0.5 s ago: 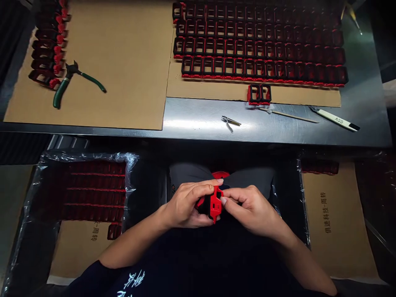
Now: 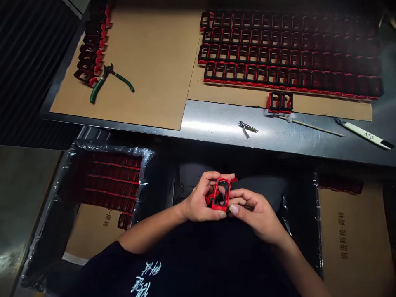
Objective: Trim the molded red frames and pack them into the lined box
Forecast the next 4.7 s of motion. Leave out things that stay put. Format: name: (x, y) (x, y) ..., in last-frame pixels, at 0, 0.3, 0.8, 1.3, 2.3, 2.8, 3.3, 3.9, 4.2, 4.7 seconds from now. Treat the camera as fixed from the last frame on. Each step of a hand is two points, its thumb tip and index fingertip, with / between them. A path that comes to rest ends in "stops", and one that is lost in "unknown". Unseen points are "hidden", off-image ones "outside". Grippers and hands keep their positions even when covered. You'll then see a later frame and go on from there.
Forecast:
red and black molded frame: (221, 195) (222, 193) (226, 189) (230, 190) (216, 187) (227, 193) (230, 197) stops
red and black molded frame: (209, 199) (211, 196) (214, 193) (210, 188) (194, 193) (203, 211) (205, 216) stops
left hand: (224, 220)/(222, 178) (225, 217)/(222, 178) (229, 212)/(225, 175) (219, 193)/(221, 180) (207, 199)/(212, 184) (217, 192)/(232, 195) (223, 197)/(230, 197) (221, 196)/(231, 197) (222, 196)/(233, 194) (224, 196)/(229, 198)
right hand: (228, 206)/(221, 199) (228, 209)/(223, 197) (229, 206)/(230, 190) (235, 203)/(230, 188) (225, 191)/(224, 175) (235, 190)/(227, 183) (240, 190)/(229, 181) (239, 191)/(228, 182) (240, 189)/(230, 180) (239, 188)/(229, 178)

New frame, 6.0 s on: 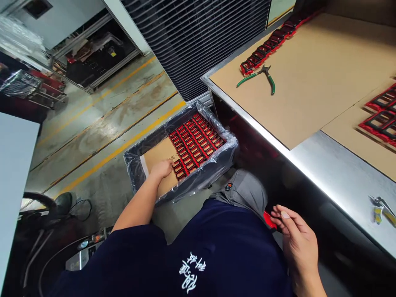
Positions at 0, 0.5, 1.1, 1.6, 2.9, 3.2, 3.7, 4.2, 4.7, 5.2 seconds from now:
red and black molded frame: (270, 220) (310, 226) (341, 282) (325, 257) (318, 255) (321, 257) (329, 266) (328, 267) (333, 272) (330, 275)
left hand: (173, 168)/(174, 166) (323, 222)/(311, 210) (325, 286)/(337, 279) (318, 267)/(321, 262) (315, 268)/(322, 246) (327, 285)/(335, 250) (317, 275)/(363, 268) (310, 264)/(371, 264) (308, 262)/(393, 271) (316, 280)/outside
right hand: (281, 214)/(277, 208) (302, 227)/(303, 214) (342, 265)/(334, 239) (351, 275)/(313, 243) (311, 266)/(312, 259) (315, 268)/(308, 260) (330, 275)/(332, 263) (348, 283)/(318, 252) (345, 281)/(314, 257) (350, 290)/(308, 245)

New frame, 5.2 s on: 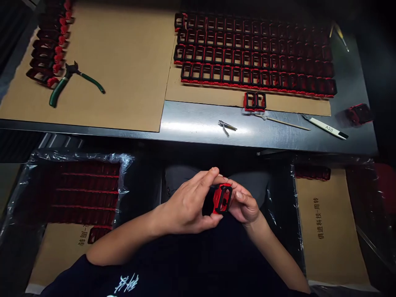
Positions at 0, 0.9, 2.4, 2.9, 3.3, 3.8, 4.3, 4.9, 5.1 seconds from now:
red and black molded frame: (222, 199) (214, 190) (180, 203) (196, 205) (182, 205) (215, 196) (211, 197) (209, 197) (188, 199)
metal nail clipper: (226, 127) (226, 127) (226, 127) (229, 123) (244, 152) (234, 211) (231, 211) (222, 212) (228, 154)
left hand: (219, 210)/(221, 168) (224, 213)/(219, 173) (213, 206)/(215, 172) (217, 207)/(215, 176) (216, 212)/(215, 179) (219, 221)/(221, 183) (218, 220)/(219, 184) (215, 217)/(218, 181) (203, 223)/(202, 176)
right hand: (234, 193)/(219, 186) (220, 201)/(220, 199) (247, 140)/(256, 127) (224, 131)/(234, 121) (244, 158)/(245, 148) (228, 221)/(227, 218) (227, 223)/(224, 217) (225, 221)/(223, 217) (229, 165)/(230, 160)

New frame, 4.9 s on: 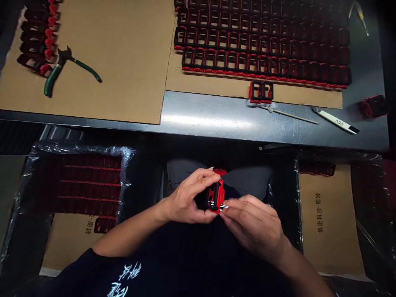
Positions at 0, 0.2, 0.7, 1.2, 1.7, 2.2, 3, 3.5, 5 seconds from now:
red and black molded frame: (216, 196) (201, 192) (202, 191) (274, 182) (335, 178) (345, 171) (339, 170) (335, 170) (335, 170)
metal nail clipper: (225, 207) (232, 149) (225, 118) stops
red and black molded frame: (368, 108) (368, 108) (368, 108) (368, 108) (368, 108) (368, 108) (360, 103) (225, 174) (224, 190)
red and black molded frame: (379, 106) (379, 106) (379, 106) (379, 106) (379, 106) (379, 106) (366, 105) (220, 157) (208, 192)
left hand: (217, 212)/(222, 176) (206, 217)/(205, 171) (203, 215)/(205, 174) (227, 190)/(232, 161) (213, 166)/(212, 153) (246, 131)/(247, 122) (239, 158)/(249, 150) (233, 161)/(226, 147) (220, 202)/(224, 180)
right hand: (227, 216)/(226, 212) (232, 160)/(233, 154) (225, 181)/(216, 180) (279, 185)/(263, 179) (327, 177)/(328, 179) (321, 172)/(321, 165) (360, 107)/(385, 92) (225, 173)/(232, 155) (239, 193)/(222, 191)

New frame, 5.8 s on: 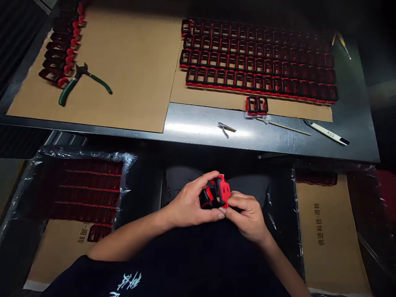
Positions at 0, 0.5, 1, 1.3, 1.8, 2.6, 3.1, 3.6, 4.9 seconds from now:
metal nail clipper: (226, 129) (226, 129) (226, 129) (226, 129) (226, 129) (226, 129) (226, 129) (226, 129) (237, 213)
red and black molded frame: (222, 191) (223, 195) (223, 196) (225, 197) (224, 198) (219, 198) (218, 204) (220, 202) (223, 204)
red and black molded frame: (207, 196) (208, 197) (208, 200) (208, 202) (206, 201) (209, 198) (200, 211) (206, 203) (207, 207)
left hand: (224, 215)/(219, 174) (224, 213)/(222, 177) (222, 210)/(223, 179) (221, 214)/(224, 182) (215, 210)/(222, 183) (217, 203)/(222, 190) (215, 182)/(219, 206) (217, 217)/(225, 180) (219, 218)/(224, 184)
right hand: (220, 210)/(216, 210) (218, 211)/(213, 209) (225, 204)/(221, 192) (230, 201)/(220, 193) (227, 207)/(221, 195) (218, 205)/(215, 200) (211, 223)/(217, 186) (214, 217)/(222, 184) (239, 224)/(236, 215)

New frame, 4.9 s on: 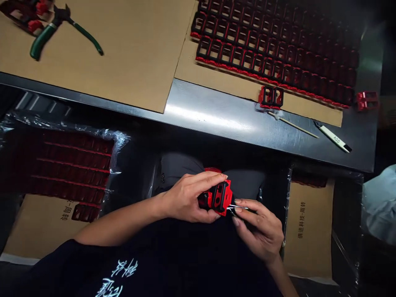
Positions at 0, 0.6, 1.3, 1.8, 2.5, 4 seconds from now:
metal nail clipper: (238, 208) (235, 210) (238, 212) (234, 214) (230, 211) (227, 215)
red and black molded frame: (223, 197) (222, 200) (221, 202) (221, 204) (219, 207) (215, 206)
red and black molded frame: (205, 199) (205, 202) (205, 202) (205, 204) (205, 204) (201, 206)
left hand: (218, 211)/(228, 178) (218, 212)/(227, 179) (219, 214)/(226, 184) (217, 216)/(226, 186) (216, 216)/(225, 188) (212, 218)/(221, 188)
right hand: (235, 218)/(236, 210) (229, 219)/(226, 215) (228, 223)/(223, 215) (227, 227)/(221, 218) stops

